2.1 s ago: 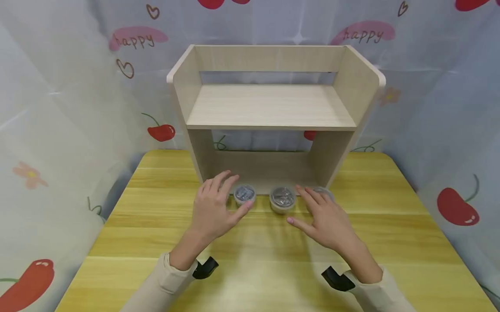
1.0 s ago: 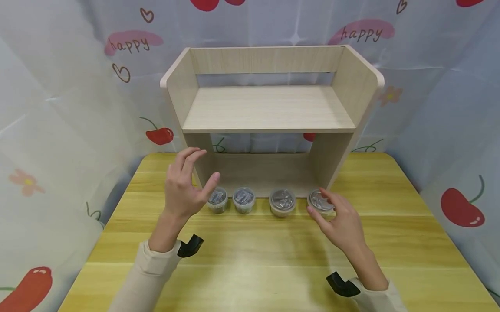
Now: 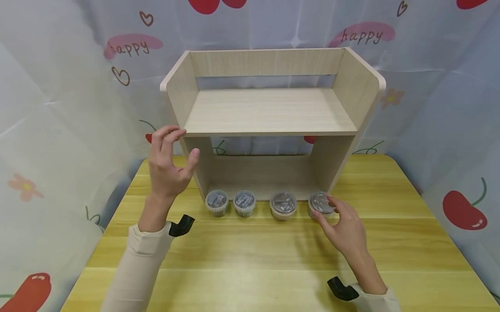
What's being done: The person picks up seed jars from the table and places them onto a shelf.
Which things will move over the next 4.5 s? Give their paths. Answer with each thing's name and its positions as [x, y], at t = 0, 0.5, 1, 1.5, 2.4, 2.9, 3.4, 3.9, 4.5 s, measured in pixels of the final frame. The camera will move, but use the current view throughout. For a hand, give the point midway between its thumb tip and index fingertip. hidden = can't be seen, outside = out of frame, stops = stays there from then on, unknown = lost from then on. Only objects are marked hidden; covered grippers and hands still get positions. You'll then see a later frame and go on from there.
left hand: [192, 140] [181, 130] [172, 120] [165, 108] [166, 96] [168, 93] [169, 88] stops

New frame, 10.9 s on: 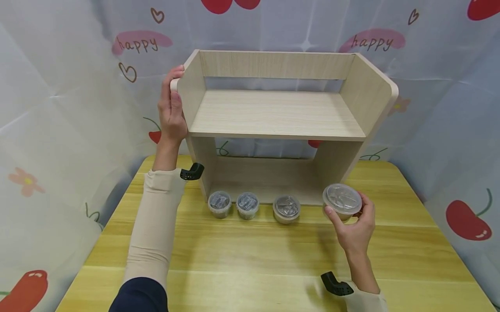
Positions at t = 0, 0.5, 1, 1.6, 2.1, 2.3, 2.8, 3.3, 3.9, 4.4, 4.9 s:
large seed jar with clear lid and yellow label: [341, 202] [347, 199] [350, 198] [348, 192] [346, 189] [346, 187] [342, 183] [344, 180] [349, 176] [353, 172] [355, 166]
right hand: [345, 201] [349, 198] [352, 196] [350, 190] [348, 186] [347, 184] [343, 179] [345, 177] [351, 171] [354, 166] [358, 161]

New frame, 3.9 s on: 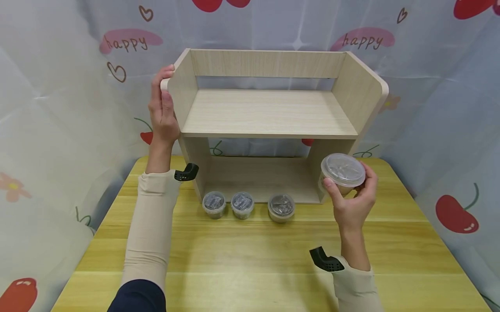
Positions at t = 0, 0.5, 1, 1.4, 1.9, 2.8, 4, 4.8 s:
large seed jar with clear lid and yellow label: [342, 174] [345, 170] [348, 164] [351, 161] [352, 158] [352, 151] [349, 137] [349, 132]
right hand: [343, 169] [347, 164] [350, 158] [353, 155] [353, 152] [355, 144] [351, 130] [351, 124]

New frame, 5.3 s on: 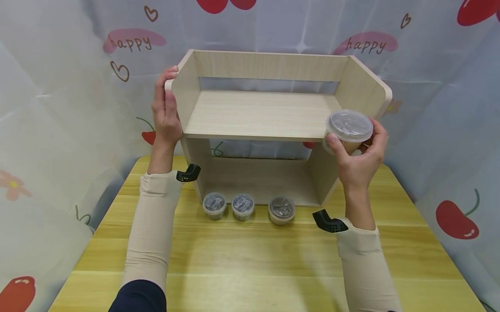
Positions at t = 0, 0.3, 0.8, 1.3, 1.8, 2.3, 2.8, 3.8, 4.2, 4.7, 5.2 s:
large seed jar with clear lid and yellow label: [348, 132] [346, 130] [341, 125] [336, 121] [333, 119] [329, 117] [325, 115] stops
right hand: [350, 126] [348, 124] [346, 121] [342, 116] [339, 114] [336, 111] [332, 110] [349, 111] [355, 121] [353, 137] [347, 146]

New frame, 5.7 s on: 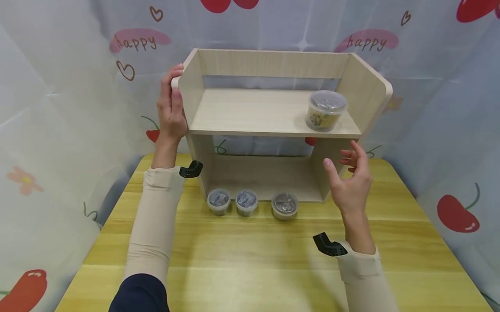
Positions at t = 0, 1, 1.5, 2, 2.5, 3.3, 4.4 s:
right hand: [341, 151] [332, 171] [320, 182] [312, 189] [308, 193] [306, 195] [303, 198]

